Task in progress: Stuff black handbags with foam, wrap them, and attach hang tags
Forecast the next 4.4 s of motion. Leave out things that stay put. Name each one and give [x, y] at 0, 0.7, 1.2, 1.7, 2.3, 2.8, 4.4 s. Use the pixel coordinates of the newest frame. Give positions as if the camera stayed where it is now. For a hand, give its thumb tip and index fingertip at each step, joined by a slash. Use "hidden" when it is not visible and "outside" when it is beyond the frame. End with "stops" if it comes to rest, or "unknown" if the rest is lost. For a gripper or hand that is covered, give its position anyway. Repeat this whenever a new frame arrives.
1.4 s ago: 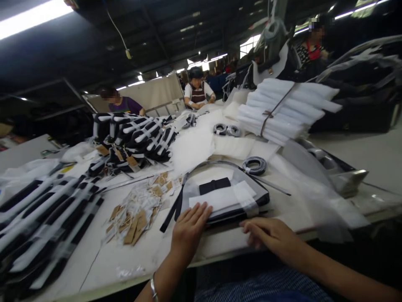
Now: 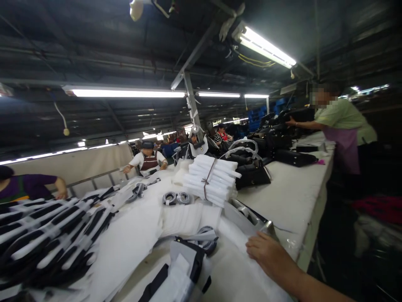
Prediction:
translucent wrapping strip: [242, 252] [234, 269] outside outside outside outside outside
right hand: [250, 251]/[245, 253] [238, 262]/[228, 257] outside outside outside outside outside

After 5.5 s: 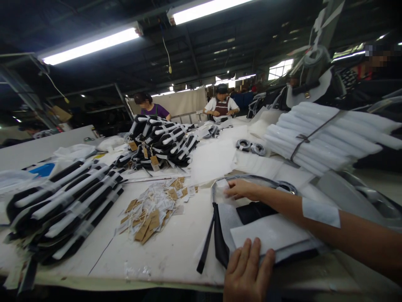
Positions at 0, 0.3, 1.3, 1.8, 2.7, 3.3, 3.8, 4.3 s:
black handbag with foam padding: [264, 228] [263, 227] [263, 225] [274, 226] [279, 230] [277, 233] [276, 232] [271, 227]
translucent wrapping strip: [226, 206] [226, 207] [227, 206] [234, 229] [255, 262] [259, 274] [262, 283] [259, 275]
left hand: [267, 264]/[274, 252] [265, 265]/[274, 251] [267, 264]/[273, 250] [265, 264]/[271, 249] [249, 269]/[255, 258] [256, 273]/[259, 252] [253, 270]/[259, 251] [248, 258]/[254, 241]
right hand: [221, 193]/[226, 193] [223, 191]/[221, 186] [220, 195]/[222, 196] [244, 229]/[237, 234] [271, 272]/[255, 270] outside [242, 211]/[240, 210] [234, 208]/[231, 208]

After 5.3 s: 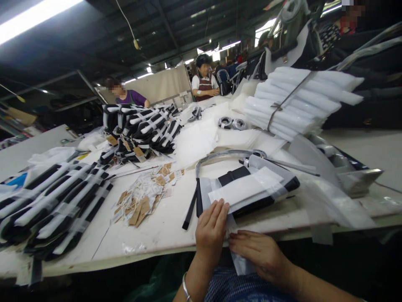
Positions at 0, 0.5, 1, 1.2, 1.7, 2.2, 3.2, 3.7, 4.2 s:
translucent wrapping strip: [232, 230] [232, 228] [232, 224] [231, 224] [232, 229] [236, 240] [235, 234] [237, 240] [236, 240]
left hand: [220, 219]/[227, 205] [223, 220]/[228, 206] [223, 221]/[229, 207] [222, 221]/[227, 207] [224, 220]/[227, 205] [219, 220]/[228, 205] [231, 238]/[227, 207] [223, 219]/[228, 207] [223, 218]/[228, 216]
right hand: [247, 252]/[230, 249] [220, 182]/[220, 181] [210, 185]/[217, 188] [214, 188]/[211, 189] [249, 246]/[233, 246] [255, 270]/[238, 266] [254, 246]/[235, 240] [259, 272]/[241, 264] [258, 276]/[241, 267]

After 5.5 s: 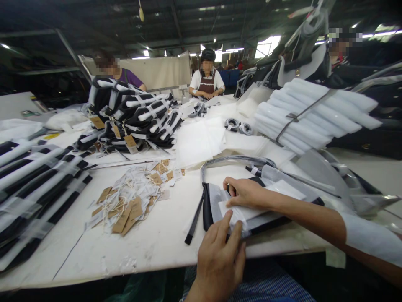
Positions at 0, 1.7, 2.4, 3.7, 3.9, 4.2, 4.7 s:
black handbag with foam padding: [259, 206] [251, 203] [254, 204] [257, 204] stops
piece of clear tape: hidden outside [390, 229] [233, 214] [233, 211] [233, 210] hidden
left hand: [240, 244]/[243, 223] [232, 235]/[241, 220] [233, 237]/[242, 220] [234, 235]/[240, 221] [238, 236]/[241, 221] stops
right hand: [227, 204]/[226, 190] outside outside/[395, 227] [234, 210]/[232, 204] [233, 208]/[231, 202] [231, 209]/[229, 198] [226, 200]/[224, 188]

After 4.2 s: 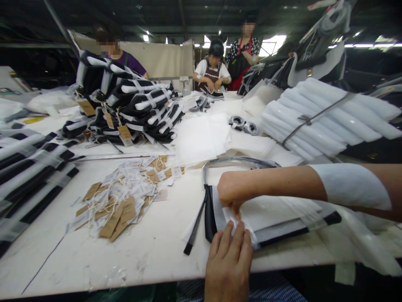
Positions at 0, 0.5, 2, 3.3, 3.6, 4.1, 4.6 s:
black handbag with foam padding: [269, 214] [269, 211] [269, 213] [263, 213] [256, 210] [243, 213] [253, 217]
translucent wrapping strip: [242, 221] [238, 219] [241, 219] [241, 226] [233, 223] [226, 234] [236, 242]
left hand: [249, 252]/[250, 232] [249, 251]/[251, 233] [251, 253]/[253, 235] [224, 222]/[222, 207] [213, 190]/[207, 184] [179, 198]/[197, 177] [278, 130]/[257, 164]
right hand: [237, 216]/[234, 204] [231, 206]/[228, 192] [225, 197]/[217, 188] [274, 179]/[268, 169] [290, 185]/[288, 167] [285, 166]/[272, 166] [293, 165]/[288, 165]

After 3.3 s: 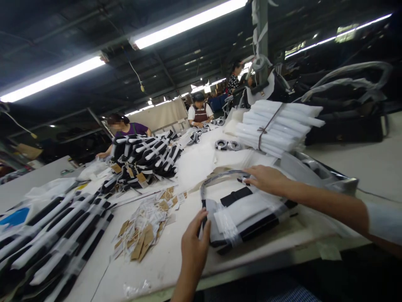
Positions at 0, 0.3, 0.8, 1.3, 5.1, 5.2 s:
black handbag with foam padding: [245, 211] [242, 212] [222, 213] [225, 212] [229, 206] [229, 206]
translucent wrapping strip: [226, 225] [224, 226] [208, 228] [209, 229] hidden hidden
thin brown flat strip: hidden hidden hidden hidden [330, 235] [322, 231]
left hand: [210, 223]/[208, 212] [201, 202]/[201, 200] [162, 201]/[178, 192] [178, 165]/[193, 176] unknown
right hand: [244, 182]/[242, 175] [258, 184]/[258, 170] [252, 170]/[247, 172] [257, 168]/[258, 168] [370, 244]/[340, 236] [365, 245]/[337, 236]

